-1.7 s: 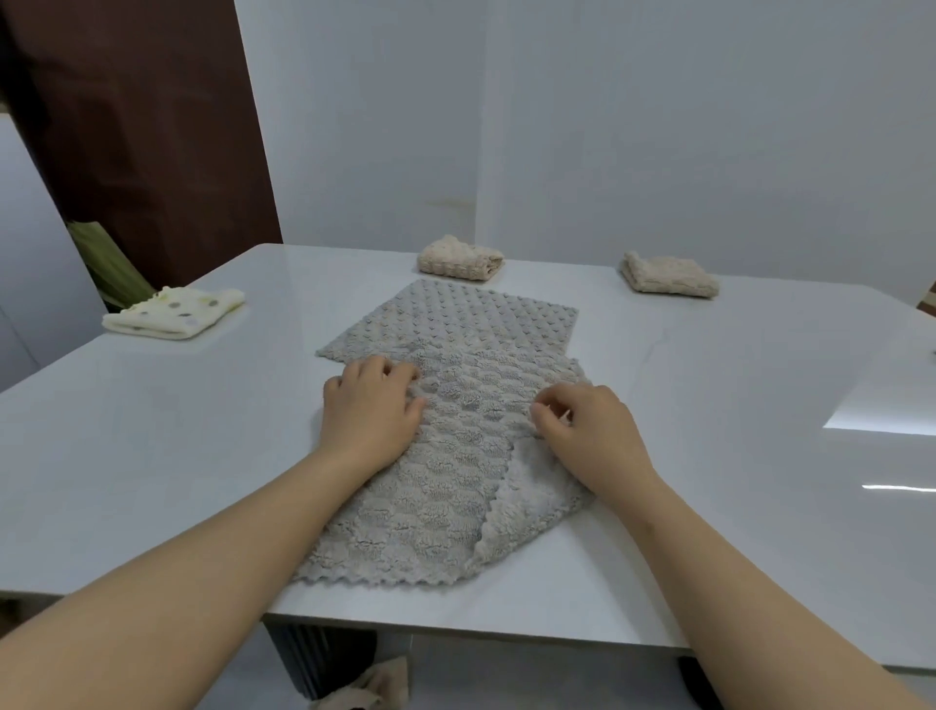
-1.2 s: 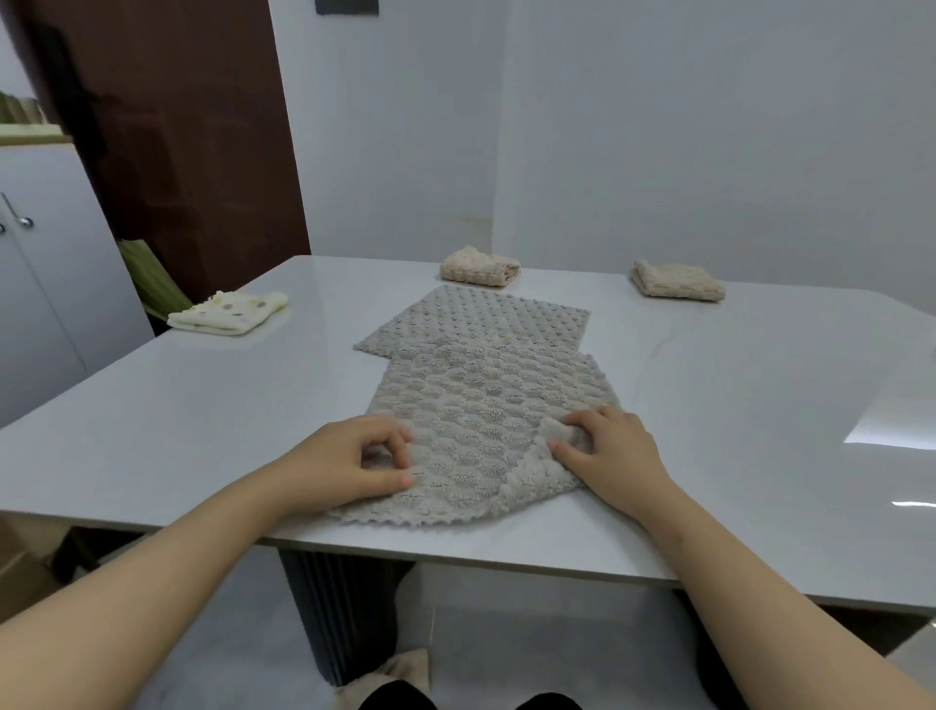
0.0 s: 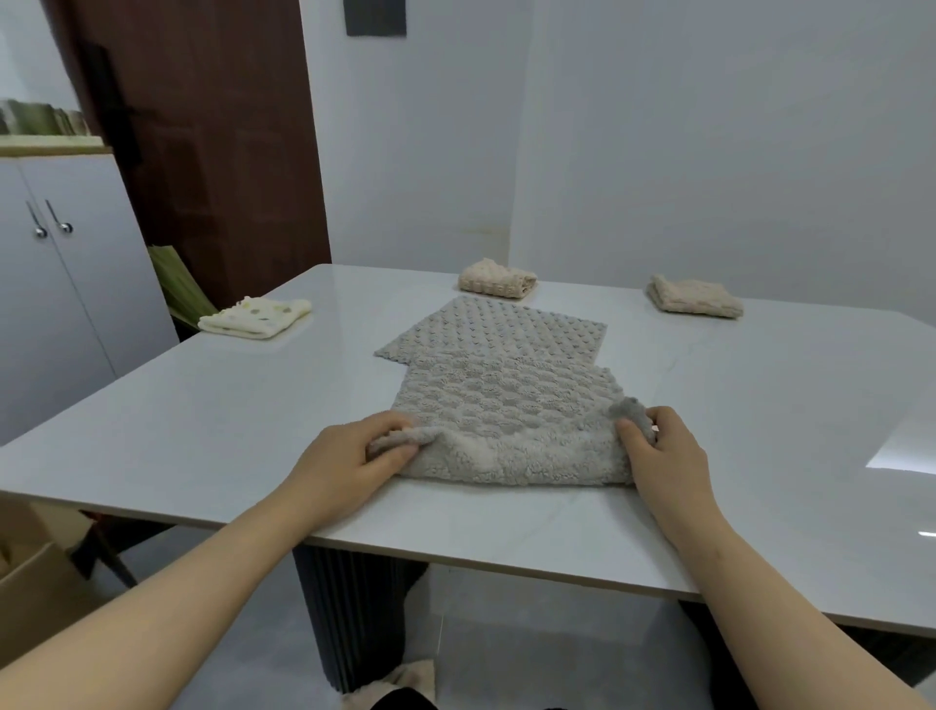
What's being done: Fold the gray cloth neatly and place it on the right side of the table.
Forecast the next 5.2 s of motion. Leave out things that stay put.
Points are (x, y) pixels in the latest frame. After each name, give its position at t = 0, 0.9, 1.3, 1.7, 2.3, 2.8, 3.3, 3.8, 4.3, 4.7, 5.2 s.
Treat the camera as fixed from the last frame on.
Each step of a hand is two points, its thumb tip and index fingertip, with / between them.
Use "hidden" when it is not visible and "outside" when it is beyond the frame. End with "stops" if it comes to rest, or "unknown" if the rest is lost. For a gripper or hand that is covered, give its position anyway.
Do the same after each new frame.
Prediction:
gray textured cloth: (512, 425) (513, 442) (513, 425) (510, 424) (507, 426) (510, 417) (510, 422) (514, 421) (526, 415) (561, 424) (546, 422)
left hand: (423, 445)/(420, 442) (403, 396)/(401, 409) (413, 362)/(398, 378) (417, 368)/(413, 381) (423, 367)/(421, 363) (423, 347)/(418, 355) (427, 352)/(417, 356) (428, 361)/(426, 357) (546, 425)/(539, 387) (565, 408)/(551, 360) (505, 420)/(496, 384)
right hand: (624, 414)/(628, 431) (640, 411)/(651, 441) (626, 374)/(629, 392) (613, 376)/(615, 398) (600, 388)/(599, 381) (612, 369)/(611, 374) (605, 378)/(616, 393) (631, 380)/(622, 358) (610, 413)/(635, 430) (652, 396)/(660, 406) (604, 349)/(606, 365)

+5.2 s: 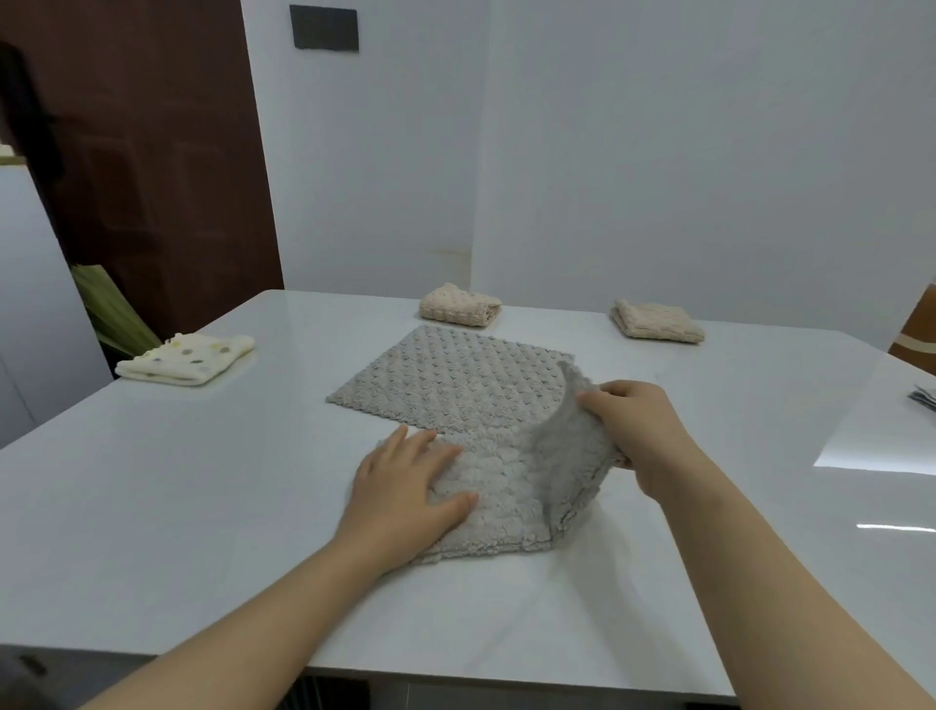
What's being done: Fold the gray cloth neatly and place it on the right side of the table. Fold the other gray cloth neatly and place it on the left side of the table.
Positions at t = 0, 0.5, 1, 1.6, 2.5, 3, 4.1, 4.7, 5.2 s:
gray textured cloth: (519, 483) (440, 504) (446, 487) (445, 484) (528, 441) (756, 456) outside (912, 564) (912, 564)
left hand: (475, 491)/(463, 438) (405, 437)/(396, 399) (396, 434)/(411, 457) (412, 482)/(375, 451) (501, 394)/(476, 383) (742, 436)/(763, 418) outside (666, 447)/(658, 432) (445, 418)/(445, 403)
right hand: (579, 400)/(581, 414) (435, 437)/(426, 443) (472, 427)/(453, 423) (471, 481)/(506, 462) (567, 408)/(576, 408) (821, 440)/(816, 423) outside (768, 451)/(746, 429) (497, 423)/(498, 399)

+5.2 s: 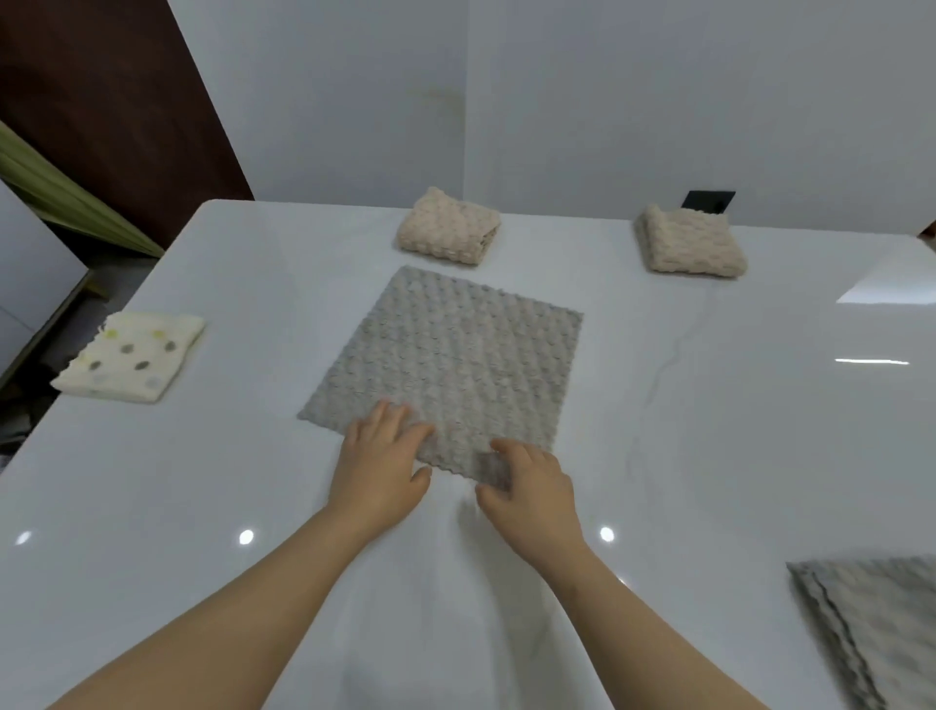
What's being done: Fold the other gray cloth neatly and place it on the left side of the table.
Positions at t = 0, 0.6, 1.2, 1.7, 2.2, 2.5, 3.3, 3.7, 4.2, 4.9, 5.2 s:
gray textured cloth: (453, 366) (447, 371) (398, 473) (398, 488) (385, 541) (387, 530) (398, 436) (403, 437) (403, 434) (393, 439) (386, 437)
left hand: (429, 458)/(431, 421) (385, 440)/(390, 441) (345, 606)/(327, 612) (283, 612)/(299, 578) (246, 682)/outside (247, 640)/(243, 644) (269, 415)/(271, 413) (277, 409)/(277, 405) (280, 408)/(287, 396) (272, 415)/(272, 424) (235, 419)/(232, 425)
right hand: (486, 477)/(488, 430) (484, 470)/(480, 467) (480, 582)/(470, 561) (490, 600)/(474, 571) (483, 666)/(495, 687) (505, 631)/(506, 644) (487, 413)/(487, 414) (489, 404)/(485, 408) (483, 400)/(484, 382) (482, 416)/(483, 425) (493, 414)/(505, 428)

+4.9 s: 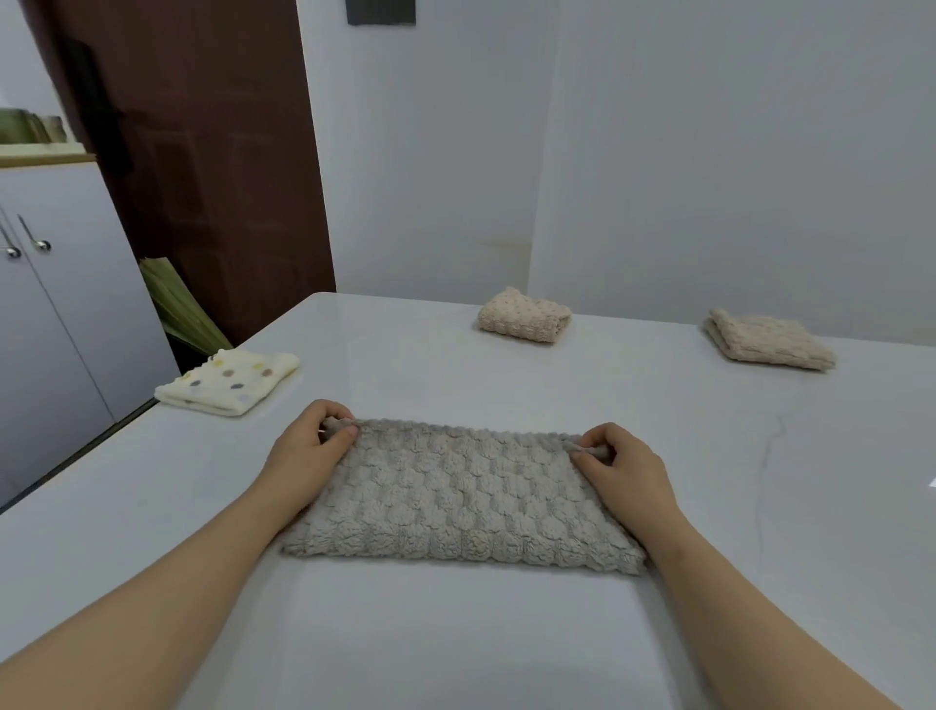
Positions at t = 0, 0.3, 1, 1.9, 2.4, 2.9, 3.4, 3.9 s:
gray textured cloth: (464, 492) (460, 477) (475, 487) (477, 510) (478, 513) (485, 515) (496, 515) (436, 534)
left hand: (356, 423)/(357, 425) (330, 399)/(331, 395) (314, 377)/(327, 379) (346, 432)/(360, 432) (480, 514)/(456, 456) (497, 511)/(472, 454) (524, 522)/(501, 468) (362, 442)/(373, 448)
right hand: (572, 449)/(577, 451) (595, 422)/(609, 434) (639, 381)/(649, 403) (601, 423)/(602, 403) (579, 489)/(612, 499) (597, 485)/(607, 499) (623, 479)/(644, 483) (462, 429)/(461, 411)

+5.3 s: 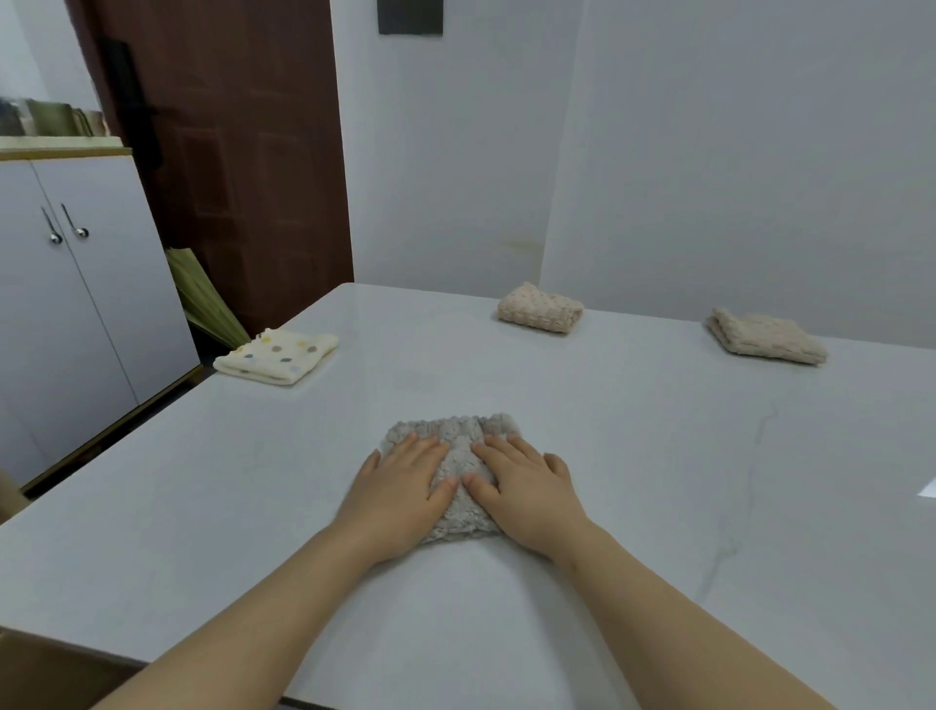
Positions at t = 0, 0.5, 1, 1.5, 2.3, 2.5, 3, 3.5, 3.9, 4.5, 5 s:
gray textured cloth: (456, 474) (458, 470) (460, 496) (509, 582) (507, 595) (507, 595) (516, 603) (537, 596) (523, 583) (510, 585) (513, 591)
left hand: (452, 466)/(448, 428) (436, 465)/(402, 426) (442, 493)/(400, 491) (466, 564)/(450, 563) (445, 504)/(420, 482) (435, 486)/(425, 472) (471, 569)/(441, 505) (495, 568)/(463, 504) (477, 553)/(451, 495) (458, 559)/(438, 492) (464, 551)/(467, 504)
right hand: (465, 466)/(470, 433) (511, 453)/(516, 434) (505, 481)/(520, 467) (571, 570)/(580, 545) (568, 512)/(574, 484) (559, 493)/(561, 467) (570, 588)/(590, 522) (608, 594)/(627, 527) (590, 576)/(605, 512) (576, 577)/(593, 517) (593, 584)/(568, 552)

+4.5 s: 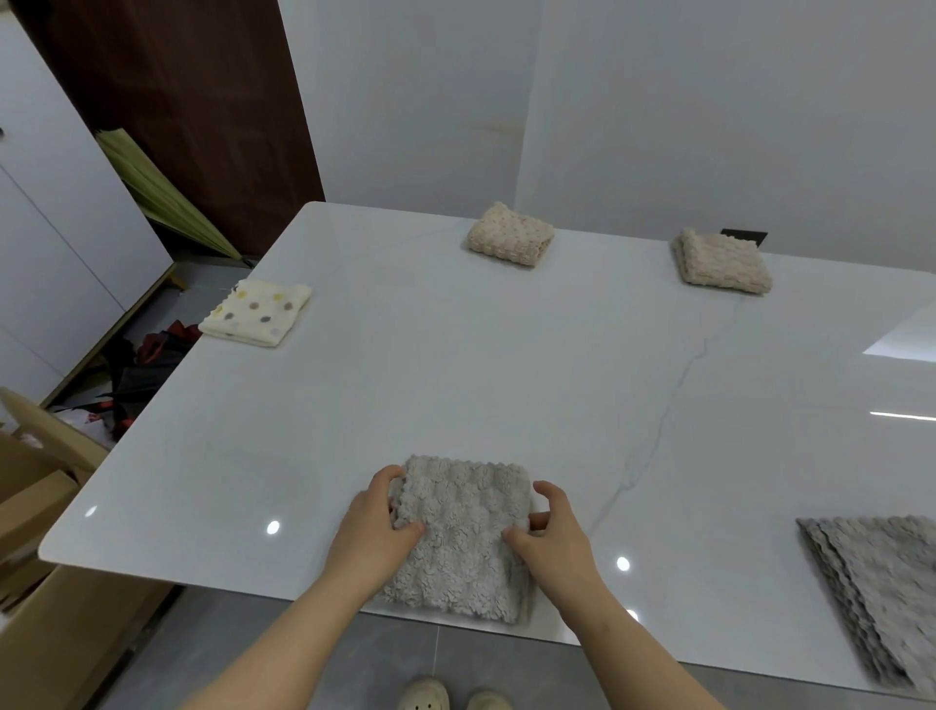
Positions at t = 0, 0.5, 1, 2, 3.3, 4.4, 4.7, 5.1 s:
gray textured cloth: (882, 596) (882, 596) (882, 596) outside outside outside outside outside
gray textured cloth: (459, 536) (462, 537) (480, 540) stops
left hand: (424, 516)/(409, 462) (429, 508)/(432, 467) (475, 476)/(485, 458) (890, 592)/(827, 549) (849, 591)/(824, 534) (837, 605)/(808, 538) (858, 585)/(825, 527) (857, 563)/(825, 514)
right hand: (506, 526)/(526, 475) (520, 525)/(506, 502) (555, 511)/(550, 486) outside (919, 592)/(910, 548) (912, 594)/(900, 548) (914, 586)/(887, 534) (922, 572)/(903, 528)

